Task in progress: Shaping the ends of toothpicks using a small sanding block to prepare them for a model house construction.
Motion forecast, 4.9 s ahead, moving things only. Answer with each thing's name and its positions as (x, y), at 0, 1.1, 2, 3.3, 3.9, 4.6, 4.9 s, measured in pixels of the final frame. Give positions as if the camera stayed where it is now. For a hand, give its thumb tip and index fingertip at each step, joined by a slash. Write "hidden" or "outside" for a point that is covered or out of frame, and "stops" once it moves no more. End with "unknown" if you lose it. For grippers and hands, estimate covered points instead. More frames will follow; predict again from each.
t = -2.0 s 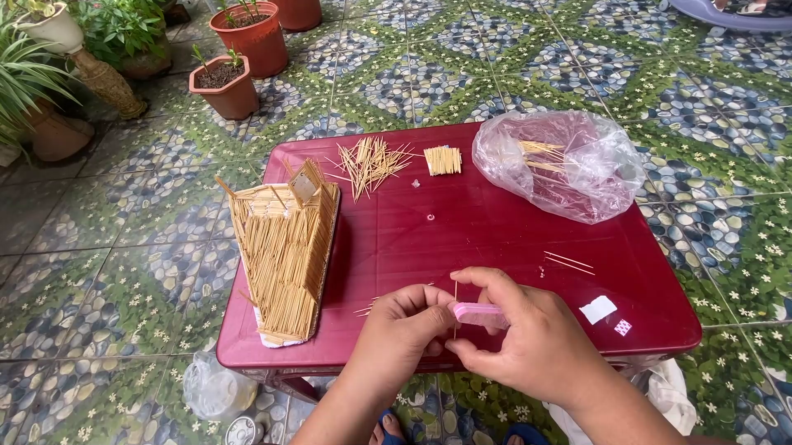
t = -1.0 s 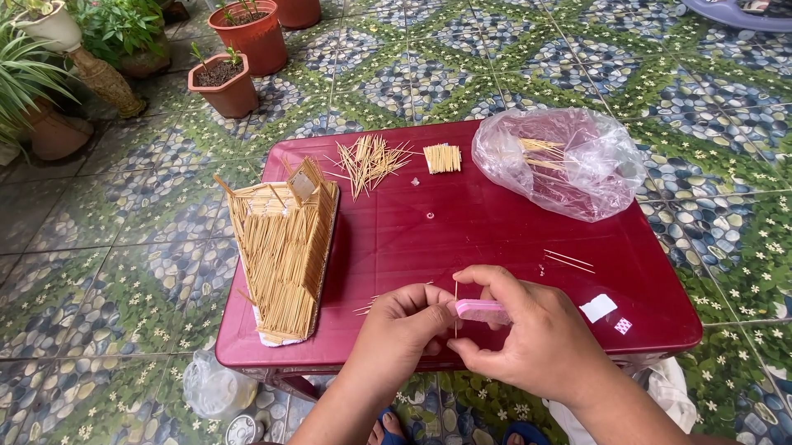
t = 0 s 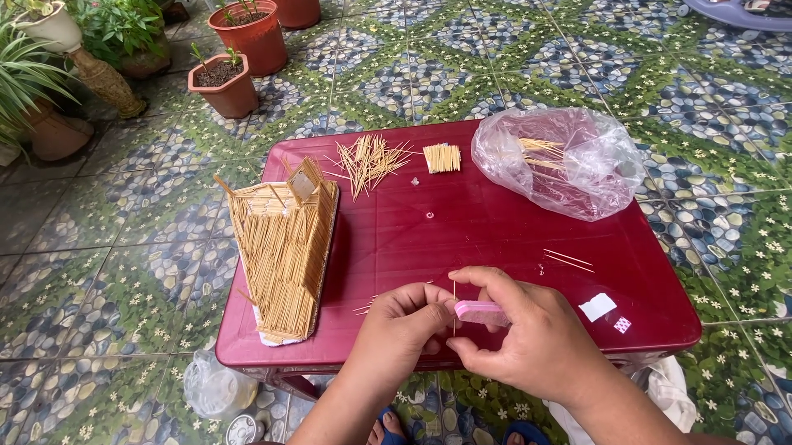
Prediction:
small pink sanding block: (480, 311) (498, 294) (485, 302) (489, 300) (491, 301) (502, 278) (512, 268)
wooden toothpick: (454, 308) (450, 303) (456, 312) (446, 292) (464, 303) (461, 310) (460, 310)
left hand: (455, 308)/(455, 317) (452, 299)/(451, 310) (456, 308)/(456, 322) (442, 294)/(434, 290) (467, 313)/(464, 321) stops
right hand: (458, 348)/(455, 279) (480, 311)/(474, 276) (471, 309)/(466, 317) (470, 308)/(473, 319) (474, 307)/(474, 319) (488, 284)/(486, 294) (497, 281)/(493, 273)

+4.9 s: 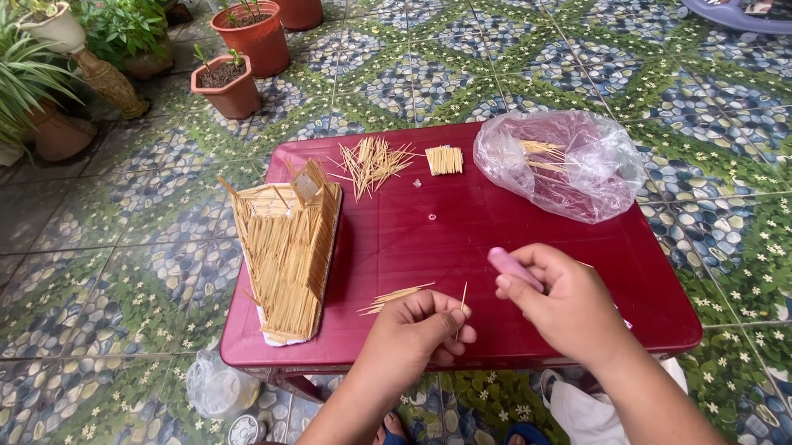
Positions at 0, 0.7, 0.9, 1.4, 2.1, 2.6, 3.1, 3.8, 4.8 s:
small pink sanding block: (514, 269) (538, 281) (606, 254) (600, 266) (588, 262) (525, 286) (512, 295) (501, 317) (494, 323)
wooden toothpick: (462, 310) (483, 266) (564, 246) (568, 259) hidden hidden hidden hidden hidden
wooden toothpick: hidden hidden hidden hidden hidden (458, 294) (471, 308) (462, 313) (461, 320)
left hand: (464, 311)/(467, 319) (464, 311)/(465, 297) (424, 294)/(426, 288) (392, 304)/(392, 295) (396, 301)/(386, 308) (457, 307)/(455, 320) (468, 323)/(467, 334) (464, 317)/(461, 326) (463, 322)/(460, 330)
right hand: (499, 282)/(494, 274) (501, 287)/(495, 291) (593, 248)/(591, 269) (601, 260)/(622, 291) (580, 260)/(566, 258) (487, 292)/(472, 286) (473, 304)/(472, 313) (468, 355)/(462, 278) (464, 356)/(457, 290)

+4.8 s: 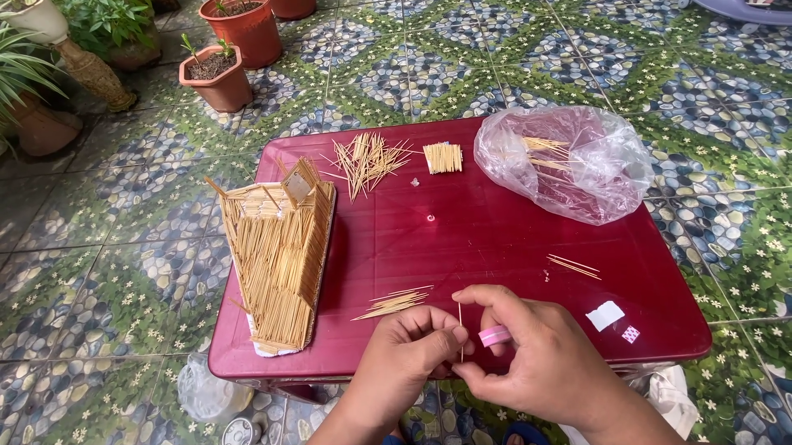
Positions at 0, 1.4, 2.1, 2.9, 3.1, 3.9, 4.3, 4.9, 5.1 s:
small pink sanding block: (496, 335) (500, 304) (513, 291) (489, 314) (489, 325) (505, 297) (523, 296) (500, 340) (499, 339)
wooden toothpick: (462, 331) (463, 329) (456, 323) (456, 314) (462, 318) (463, 321) (458, 319) (459, 325) (461, 328)
left hand: (464, 333)/(460, 342) (464, 330)/(465, 344) (459, 323)/(460, 338) (455, 323)/(456, 326) (463, 327)/(462, 334) (461, 329)/(464, 337) (461, 324)/(464, 333) (462, 323)/(463, 331) (463, 327)/(463, 338)
right hand: (465, 369)/(457, 300) (483, 311)/(481, 321) (499, 295)/(500, 314) (472, 321)/(461, 328) (470, 331)/(461, 337) (491, 302)/(485, 310) (504, 299)/(505, 301) (466, 367)/(460, 287) (467, 368)/(463, 294)

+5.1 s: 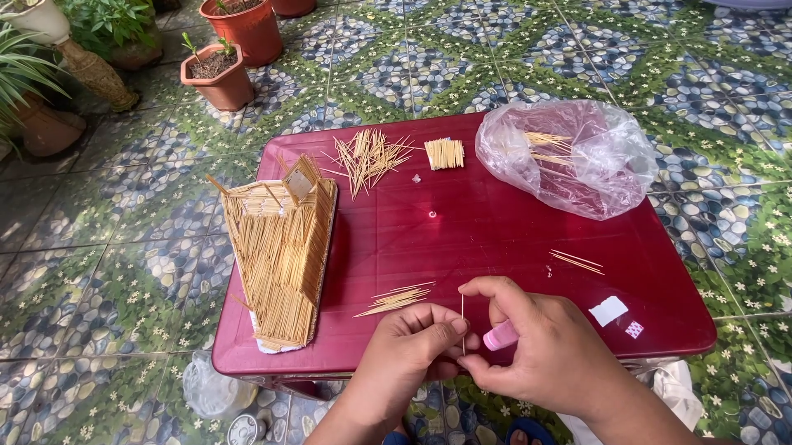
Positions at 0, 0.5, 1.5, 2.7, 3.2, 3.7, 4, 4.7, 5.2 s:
small pink sanding block: (501, 335) (496, 336) (498, 333) (470, 238) (405, 157) (620, 265) (605, 261) (514, 331) (507, 341)
wooden toothpick: (463, 324) (462, 326) (462, 324) (430, 219) hidden hidden hidden hidden hidden
left hand: (464, 323)/(465, 334) (466, 325)/(466, 336) (463, 323)/(464, 334) (459, 327)/(464, 331) (433, 328)/(433, 329) (398, 302)/(392, 314) (399, 298)/(388, 311) (454, 299)/(453, 316) (460, 304)/(462, 321)
right hand: (469, 364)/(464, 290) (466, 364)/(464, 294) (468, 362)/(465, 292) (449, 235)/(451, 240) (404, 166)/(395, 165) (574, 259)/(557, 252) (560, 257)/(545, 252) (469, 360)/(468, 272) (468, 369)/(463, 291)

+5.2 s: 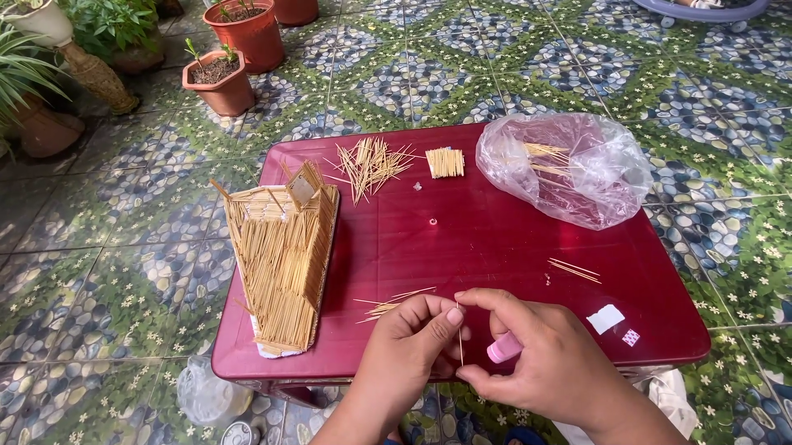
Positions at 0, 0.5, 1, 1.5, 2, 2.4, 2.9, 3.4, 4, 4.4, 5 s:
small pink sanding block: (505, 347) (507, 344) (506, 345) (504, 345) (502, 347) (507, 342) (508, 342) (502, 333) (502, 297) (507, 300) (491, 320)
left hand: (460, 310)/(461, 327) (466, 320)/(465, 333) (468, 322)/(466, 332) (466, 321)/(465, 334) (466, 323)/(465, 336) (464, 331)/(463, 338) (464, 329)/(463, 336) (458, 322)/(456, 332) (463, 327)/(462, 338) (457, 325)/(457, 333) (457, 333)/(462, 336)
right hand: (467, 375)/(462, 298) (472, 373)/(465, 299) (471, 373)/(465, 301) (473, 372)/(465, 303) (470, 371)/(462, 302) (475, 370)/(467, 300) (475, 369)/(467, 297) (465, 390)/(466, 282) (491, 307)/(477, 282) (492, 307)/(484, 283) (476, 333)/(467, 313)

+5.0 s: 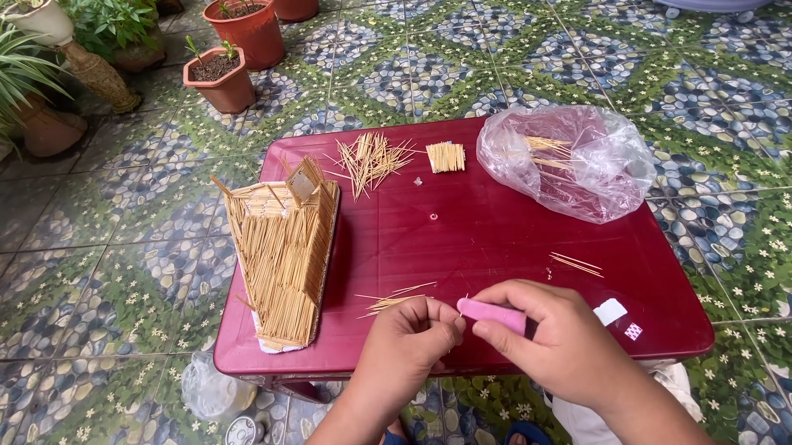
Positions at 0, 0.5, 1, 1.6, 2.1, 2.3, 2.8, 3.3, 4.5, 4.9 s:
small pink sanding block: (491, 315) (499, 301) (478, 312) (476, 306) (478, 311) (508, 266) (513, 306) (484, 316) (525, 284) (508, 303)
wooden toothpick: (460, 315) (459, 314) (461, 318) (462, 313) (462, 315) (460, 320) (467, 309) (472, 316) (470, 325) (477, 316)
left hand: (457, 328)/(462, 331) (456, 329)/(461, 327) (459, 329)/(464, 332) (462, 316)/(462, 331) (459, 316)/(463, 332) (459, 317)/(469, 327) (454, 307)/(450, 313) (471, 326)/(470, 336) (472, 328)/(473, 341) (475, 327)/(479, 338)
right hand: (476, 328)/(467, 308) (489, 318)/(484, 291) (483, 310)/(475, 331) (486, 305)/(492, 334) (489, 309)/(482, 331) (515, 274)/(505, 291) (478, 315)/(480, 326) (481, 314)/(491, 341) (506, 285)/(504, 294) (477, 316)/(477, 322)

